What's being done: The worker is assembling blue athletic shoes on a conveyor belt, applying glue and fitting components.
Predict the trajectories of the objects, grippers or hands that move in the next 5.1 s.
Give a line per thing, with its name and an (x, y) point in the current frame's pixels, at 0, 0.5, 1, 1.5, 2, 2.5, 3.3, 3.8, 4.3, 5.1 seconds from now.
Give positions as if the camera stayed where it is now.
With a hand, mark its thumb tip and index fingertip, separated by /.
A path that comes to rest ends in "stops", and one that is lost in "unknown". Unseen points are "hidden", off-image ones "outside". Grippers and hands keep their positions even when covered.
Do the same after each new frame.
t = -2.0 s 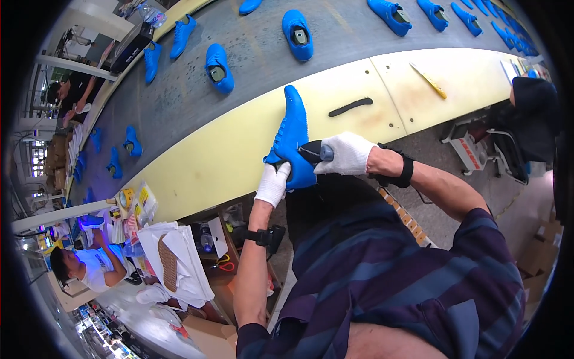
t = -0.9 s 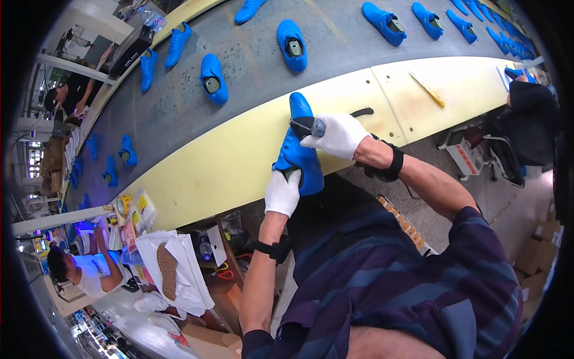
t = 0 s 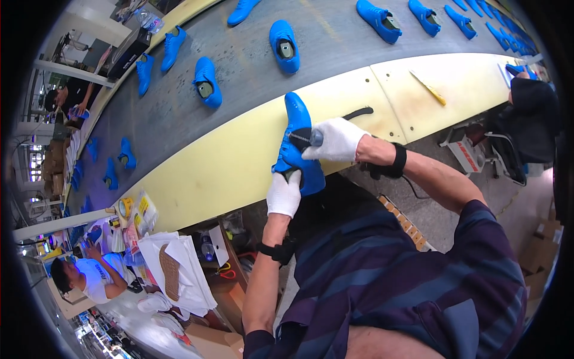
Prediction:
small black handheld iron: (319, 140) (327, 153) (392, 94) (397, 90) stops
blue athletic shoe: (299, 147) (293, 149) (305, 142) (212, 135) (177, 110) (162, 126) stops
blue athletic shoe: (207, 82) (207, 82) (207, 82) (207, 82) (207, 82) (252, 52) (290, 133) (297, 123) (291, 131) (294, 146)
left hand: (297, 171)/(287, 168) (291, 172)/(287, 169) (303, 167)/(297, 162) (204, 151)/(210, 145) (180, 117)/(161, 112) (261, 78)/(239, 65) (301, 164)/(271, 150) (301, 167)/(286, 160) (309, 158)/(284, 151) (289, 178)/(288, 179)
right hand: (305, 155)/(318, 145) (313, 168)/(328, 158) (369, 82)/(375, 70) (348, 137)/(350, 134) (353, 145)/(354, 142) (361, 152)/(362, 151) (322, 176)/(322, 173) (288, 168)/(283, 162) (299, 160)/(298, 155) (323, 152)/(313, 143)

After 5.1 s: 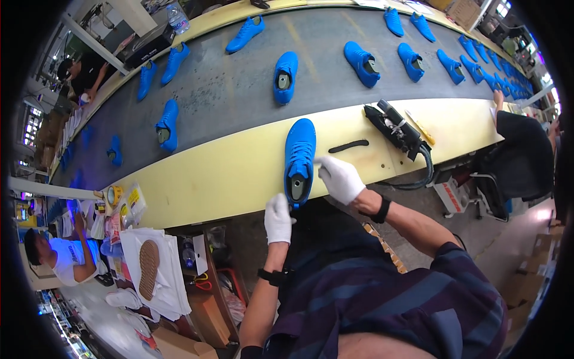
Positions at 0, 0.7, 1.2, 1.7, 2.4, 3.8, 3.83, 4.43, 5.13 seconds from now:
small black handheld iron: (394, 129) (394, 129) (394, 129) (394, 129) (389, 125) (396, 148) (396, 149) (382, 183) (367, 191)
blue athletic shoe: (299, 162) (308, 197) (315, 196) (318, 184) (328, 174) (324, 162) (323, 162) (323, 167) (326, 163)
left hand: (286, 193)/(283, 196) (284, 205)/(316, 211) (300, 204)/(315, 203) (296, 182)/(327, 188) (300, 164)/(335, 171) (305, 152)/(334, 166) (307, 152)/(332, 167) (329, 180)/(310, 181) (334, 181)/(309, 174)
right hand: (322, 173)/(314, 164) (326, 210)/(315, 201) (336, 195)/(321, 177) (359, 187)/(354, 175) (381, 113)/(386, 102) (382, 158)/(396, 148) (383, 161)/(397, 151) (373, 195)/(384, 185) (357, 197)/(371, 192)

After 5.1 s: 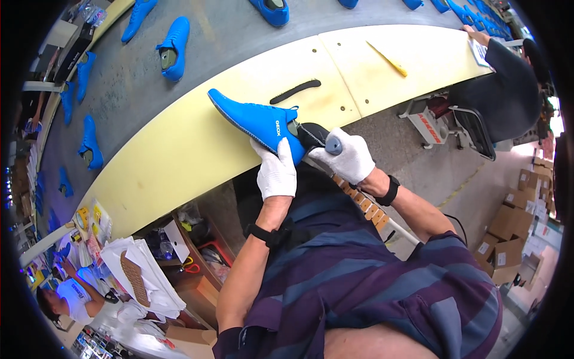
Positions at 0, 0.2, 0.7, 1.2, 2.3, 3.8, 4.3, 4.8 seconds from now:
small black handheld iron: (326, 144) (341, 136) (319, 149) (333, 145) (338, 142) (349, 124) (328, 129) (349, 132)
blue athletic shoe: (261, 124) (258, 126) (252, 126) (259, 129) (263, 131) (273, 142) (269, 143) (272, 133)
left hand: (281, 140)/(252, 135) (274, 140)/(251, 137) (274, 141)/(254, 138) (218, 93)/(209, 87) (224, 94)/(220, 83) (236, 158)/(227, 133) (240, 158)/(234, 139) (242, 154)/(231, 138)
right hand: (313, 155)/(329, 146) (325, 144)/(343, 139) (306, 165)/(323, 154) (319, 159)/(335, 150) (325, 150)/(342, 144) (339, 130)/(350, 129) (317, 134)/(331, 135) (337, 133)/(348, 132)

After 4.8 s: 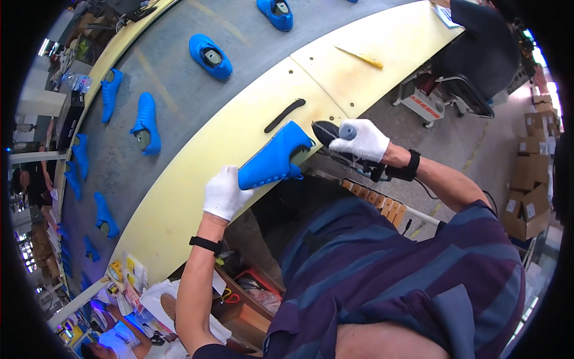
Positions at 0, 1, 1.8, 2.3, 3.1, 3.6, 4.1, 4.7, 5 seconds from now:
small black handheld iron: (342, 141) (342, 142) (339, 142) (326, 142) (285, 138) (339, 133) (322, 147) (324, 151) (314, 141)
blue athletic shoe: (273, 161) (271, 158) (233, 165) (232, 152) (246, 168) (252, 163) (266, 158) stops
left hand: (251, 185)/(237, 174) (252, 184)/(235, 174) (223, 196)/(237, 204) (239, 185)/(213, 166) (228, 182)/(228, 158) (237, 181)/(236, 152) (246, 170)/(251, 142) stops
right hand: (330, 146)/(341, 141) (331, 155)/(342, 148) (331, 159)/(340, 148) (320, 157)/(330, 144) (275, 155)/(287, 141) (327, 145)/(337, 136) (311, 161)/(318, 151) (319, 163)/(329, 158) (304, 152)/(316, 148)

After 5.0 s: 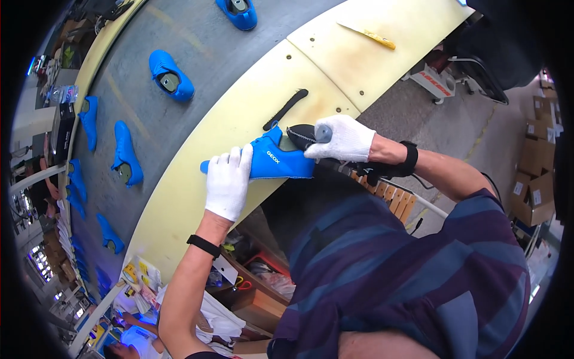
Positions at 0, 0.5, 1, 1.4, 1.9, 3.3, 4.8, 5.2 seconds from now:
small black handheld iron: (319, 139) (308, 123) (325, 141) (317, 133) (326, 136) (312, 42) (326, 40) (326, 40)
blue athletic shoe: (265, 159) (266, 157) (265, 160) (263, 157) (262, 161) (265, 166) (120, 163) (120, 171)
blue athletic shoe: (126, 153) (126, 153) (126, 153) (126, 153) (126, 153) (126, 153) (126, 153) (95, 167)
left hand: (245, 173)/(247, 144) (242, 173)/(244, 145) (245, 171)/(245, 146) (245, 172)/(245, 146) (242, 170)/(244, 148) (250, 182)/(246, 158) (139, 179)/(125, 184) (121, 188)/(118, 185)
right hand: (309, 153)/(321, 145) (288, 137)/(304, 130) (318, 160)/(329, 151) (304, 151)/(319, 142) (316, 160)/(328, 149) (287, 51)/(294, 35) (300, 146)/(288, 131) (299, 146)/(285, 133)

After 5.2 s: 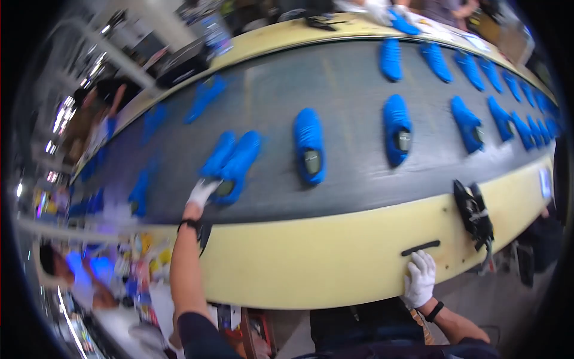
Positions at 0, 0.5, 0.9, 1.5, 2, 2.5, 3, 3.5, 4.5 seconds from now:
small black handheld iron: (473, 212) (473, 212) (473, 212) (473, 212) (467, 210) (445, 224) (392, 266) (385, 271) (430, 247)
blue athletic shoe: (216, 159) (199, 177) (272, 251) (330, 251) (356, 260) (360, 259) (363, 260) (357, 261) (371, 255)
left hand: (202, 189)/(196, 179) (200, 186)/(195, 179) (269, 276)/(265, 262) (341, 294)/(317, 276) (366, 305)/(343, 288) (369, 303)/(345, 288) (371, 302)/(347, 289) (369, 303)/(348, 289) (347, 296)/(354, 274)
right hand: (405, 275)/(407, 263) (403, 277)/(405, 266) (405, 272)/(407, 265) (404, 271)/(405, 268) (462, 208)/(470, 199) (431, 234)/(436, 221) (387, 285)/(396, 270) (381, 290)/(386, 275) (418, 265)/(429, 252)

